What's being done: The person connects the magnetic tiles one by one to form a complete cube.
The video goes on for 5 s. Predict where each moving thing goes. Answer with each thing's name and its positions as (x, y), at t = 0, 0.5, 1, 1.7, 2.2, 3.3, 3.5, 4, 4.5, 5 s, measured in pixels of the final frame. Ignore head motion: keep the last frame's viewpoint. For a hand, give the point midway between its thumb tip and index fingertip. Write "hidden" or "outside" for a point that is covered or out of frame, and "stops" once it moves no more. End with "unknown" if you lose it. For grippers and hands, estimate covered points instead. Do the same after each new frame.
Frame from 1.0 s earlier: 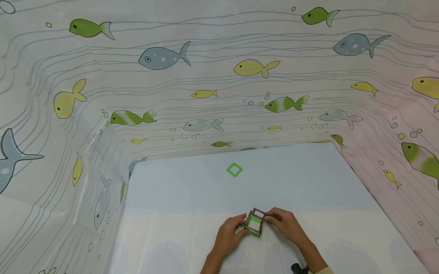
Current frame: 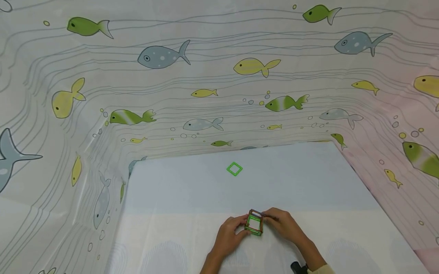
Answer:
right hand: (259, 219) (258, 219) (255, 220) (253, 217) (253, 218) (255, 217) (260, 211) (247, 184) (233, 172) (232, 172)

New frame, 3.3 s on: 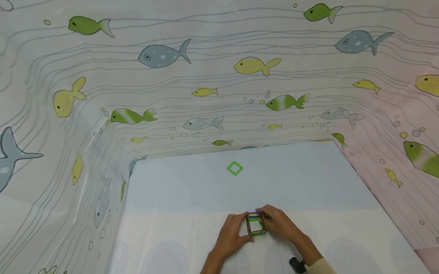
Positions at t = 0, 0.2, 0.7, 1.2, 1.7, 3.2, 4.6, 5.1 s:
green square magnetic tile: (235, 168) (235, 168) (235, 168) (235, 169) (235, 169) (259, 212) (255, 218) (255, 218)
right hand: (255, 216) (260, 210) (247, 183) (234, 171) (233, 171) (256, 215) (252, 220) (253, 220)

